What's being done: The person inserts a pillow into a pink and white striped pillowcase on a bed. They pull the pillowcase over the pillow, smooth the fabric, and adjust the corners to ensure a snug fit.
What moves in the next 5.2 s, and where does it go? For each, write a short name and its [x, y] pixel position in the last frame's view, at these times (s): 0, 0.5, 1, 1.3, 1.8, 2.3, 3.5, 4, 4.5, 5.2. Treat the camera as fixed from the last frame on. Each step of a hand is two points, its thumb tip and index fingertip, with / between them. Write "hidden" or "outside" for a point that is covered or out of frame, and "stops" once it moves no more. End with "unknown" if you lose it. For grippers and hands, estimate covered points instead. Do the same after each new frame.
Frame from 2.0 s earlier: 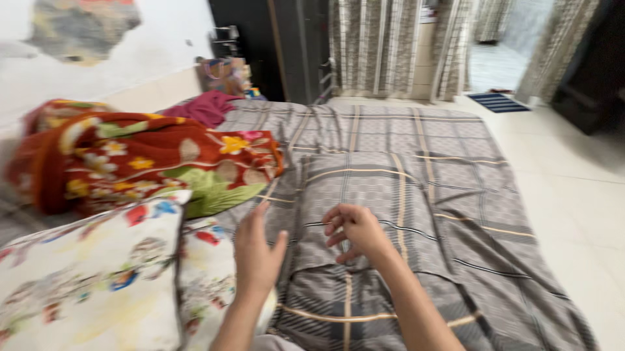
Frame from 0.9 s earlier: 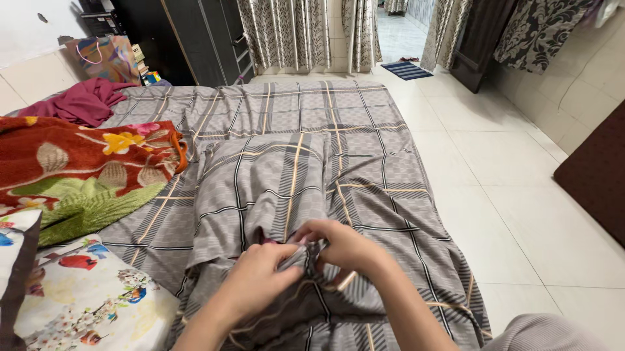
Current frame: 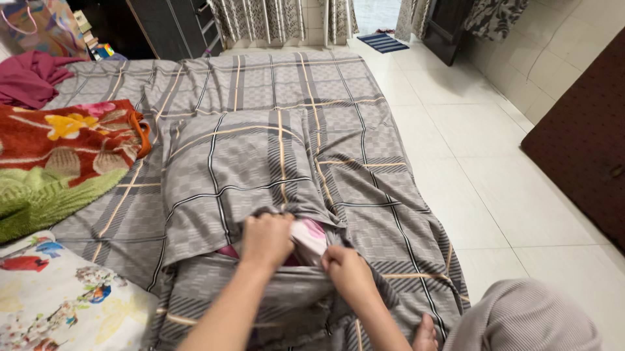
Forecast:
grey plaid pillowcase: [249, 200] [246, 190] [250, 208] [249, 198] [238, 167] [235, 152] [247, 151] [248, 194] [253, 153] [236, 173]
pink and white striped pillow: [305, 239] [288, 244] [277, 260] [277, 260] [266, 217] [269, 207] [282, 207] [275, 274] [240, 208] [253, 230]
left hand: [285, 234]/[288, 221] [276, 217]/[269, 205] outside/[222, 308] [206, 323]/[218, 296] [194, 262]/[190, 248] [188, 237]/[192, 235] [216, 179]/[213, 180] [259, 300]/[260, 238] [204, 173]/[204, 162] [278, 265]/[270, 256]
right hand: [335, 264]/[327, 268] [318, 293]/[306, 297] [306, 312]/[280, 303] [295, 308]/[275, 303] [285, 288]/[265, 279] [299, 281]/[274, 276] [306, 323]/[293, 314] [293, 343]/[282, 335] [296, 323]/[283, 317] [294, 264]/[276, 269]

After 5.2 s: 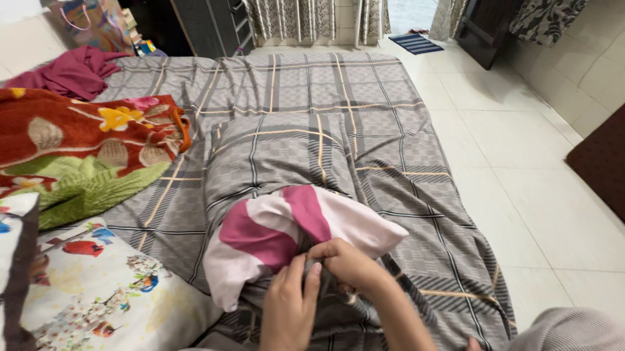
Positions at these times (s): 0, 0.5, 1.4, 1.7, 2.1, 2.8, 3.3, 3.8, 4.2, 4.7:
grey plaid pillowcase: [281, 171] [280, 177] [284, 115] [379, 183] [357, 187] [355, 161] [357, 161] [356, 164] [356, 166] [354, 156]
pink and white striped pillow: [293, 229] [307, 240] [383, 186] [408, 229] [437, 278] [437, 278] [447, 270] [408, 281] [396, 279] [359, 246]
left hand: [317, 267]/[309, 257] [329, 280]/[325, 273] [393, 36]/[372, 33] [423, 226]/[407, 207] [397, 226]/[397, 216] [408, 186]/[401, 176] [377, 156]/[369, 155] [314, 224]/[317, 198] [304, 189]/[302, 174] [289, 177]/[298, 177]
right hand: [328, 266]/[310, 270] [417, 153]/[398, 95] [492, 188]/[492, 156] [512, 219]/[498, 197] [483, 232]/[461, 205] [432, 185]/[429, 166] [406, 215]/[395, 201] [397, 236]/[396, 243] [397, 245]/[395, 240] [396, 237]/[384, 232]

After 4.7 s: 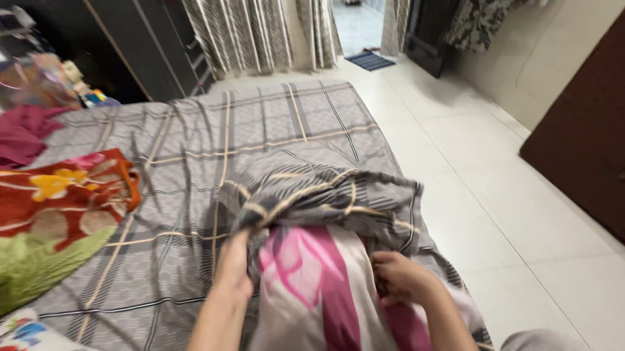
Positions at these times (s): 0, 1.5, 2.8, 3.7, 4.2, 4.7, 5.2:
grey plaid pillowcase: [317, 195] [200, 290] [220, 308] [230, 289] [222, 292] [210, 274] [187, 235]
pink and white striped pillow: [337, 288] [389, 260] [416, 330] [411, 294] [366, 301] [392, 301] [363, 216]
left hand: [252, 227]/[262, 225] [280, 209]/[268, 179] [340, 240]/[331, 237] [355, 249]/[329, 205] [230, 225]/[217, 211] [322, 242]/[298, 206] [216, 124]/[215, 110]
right hand: [372, 274]/[361, 269] [422, 200]/[439, 194] [431, 208]/[421, 175] [381, 268]/[373, 262] [378, 301]/[361, 297] [378, 334]/[371, 327] [394, 207]/[369, 205]

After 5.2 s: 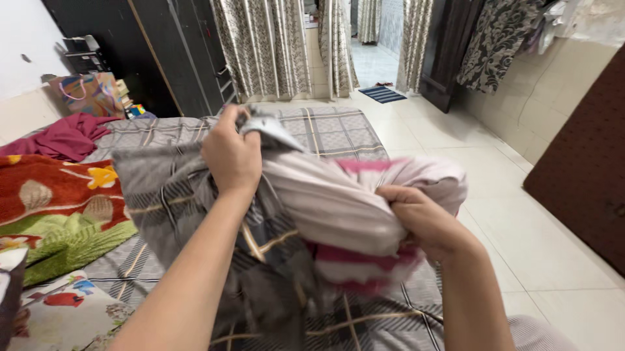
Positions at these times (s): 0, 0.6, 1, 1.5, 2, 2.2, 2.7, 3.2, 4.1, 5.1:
grey plaid pillowcase: [215, 219] [229, 257] [222, 293] [191, 305] [214, 291] [211, 292] [199, 266] [229, 229] [202, 249] [146, 299]
pink and white striped pillow: [361, 214] [377, 288] [376, 303] [358, 307] [374, 306] [376, 306] [347, 268] [382, 275] [352, 285] [350, 314]
left hand: [248, 132]/[247, 121] [273, 304]/[257, 308] [332, 269]/[316, 248] [251, 250]/[245, 240] [304, 241]/[302, 242] [292, 240]/[294, 245] [266, 200]/[265, 193] [304, 247]/[300, 208] [225, 212]/[211, 202] [265, 243]/[249, 212]
right hand: [387, 208]/[366, 205] [389, 175]/[383, 159] [344, 209]/[331, 200] [355, 277]/[356, 276] [361, 309]/[363, 312] [370, 310]/[367, 319] [346, 191]/[344, 165] [347, 254]/[341, 243] [321, 296]/[306, 289] [342, 316]/[309, 307]

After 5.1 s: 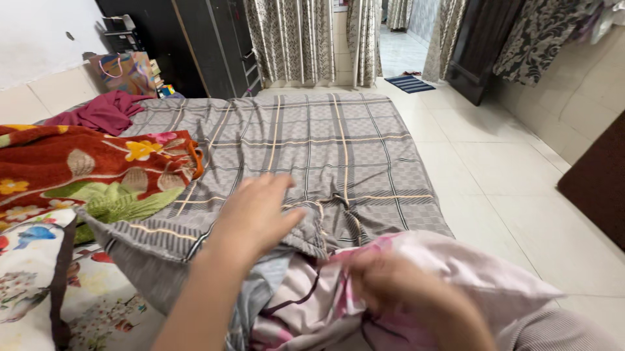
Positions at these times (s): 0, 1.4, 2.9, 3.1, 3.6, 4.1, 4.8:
grey plaid pillowcase: [195, 258] [199, 282] [287, 200] [279, 198] [268, 188] [280, 203] [295, 219]
pink and white striped pillow: [391, 288] [383, 288] [402, 284] [393, 278] [375, 268] [409, 250] [409, 250]
left hand: [303, 217]/[289, 187] [318, 227]/[300, 225] [354, 227]/[357, 202] [320, 190]/[310, 182] [281, 170]/[269, 159] [292, 211]/[274, 184] [248, 253]/[228, 237]
right hand: [376, 293]/[344, 281] [395, 212]/[379, 211] [393, 253]/[388, 253] [382, 267]/[373, 267] [390, 277]/[374, 282] [451, 170]/[430, 165] [337, 186]/[324, 171]

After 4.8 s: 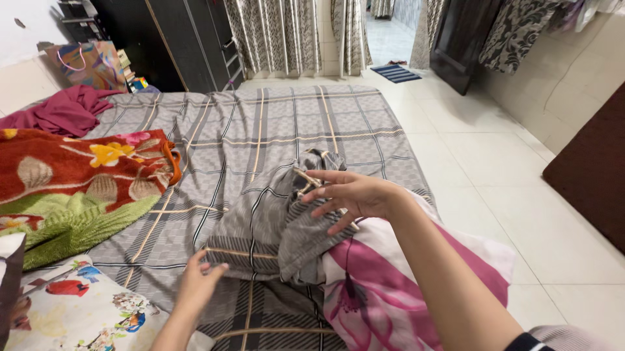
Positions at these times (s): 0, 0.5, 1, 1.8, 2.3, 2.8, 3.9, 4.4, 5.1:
grey plaid pillowcase: [278, 224] [284, 222] [273, 217] [232, 237] [268, 249] [269, 245] [269, 197] [282, 201] [291, 197]
pink and white striped pillow: [410, 283] [411, 266] [396, 265] [404, 264] [346, 134] [322, 147] stops
left hand: [228, 266]/[205, 248] [198, 245]/[198, 247] [148, 206]/[148, 211] [328, 238]/[330, 232] [302, 152]/[292, 150] outside/[276, 339] [306, 199]/[303, 219] [321, 213]/[322, 230] [209, 231]/[204, 241]
right hand: [322, 193]/[307, 175] [356, 194]/[354, 183] [375, 214]/[391, 194] [473, 203]/[454, 182] [448, 197]/[434, 155] [346, 270]/[326, 216] [332, 200]/[335, 144] [328, 221]/[306, 203] [376, 214]/[356, 205]

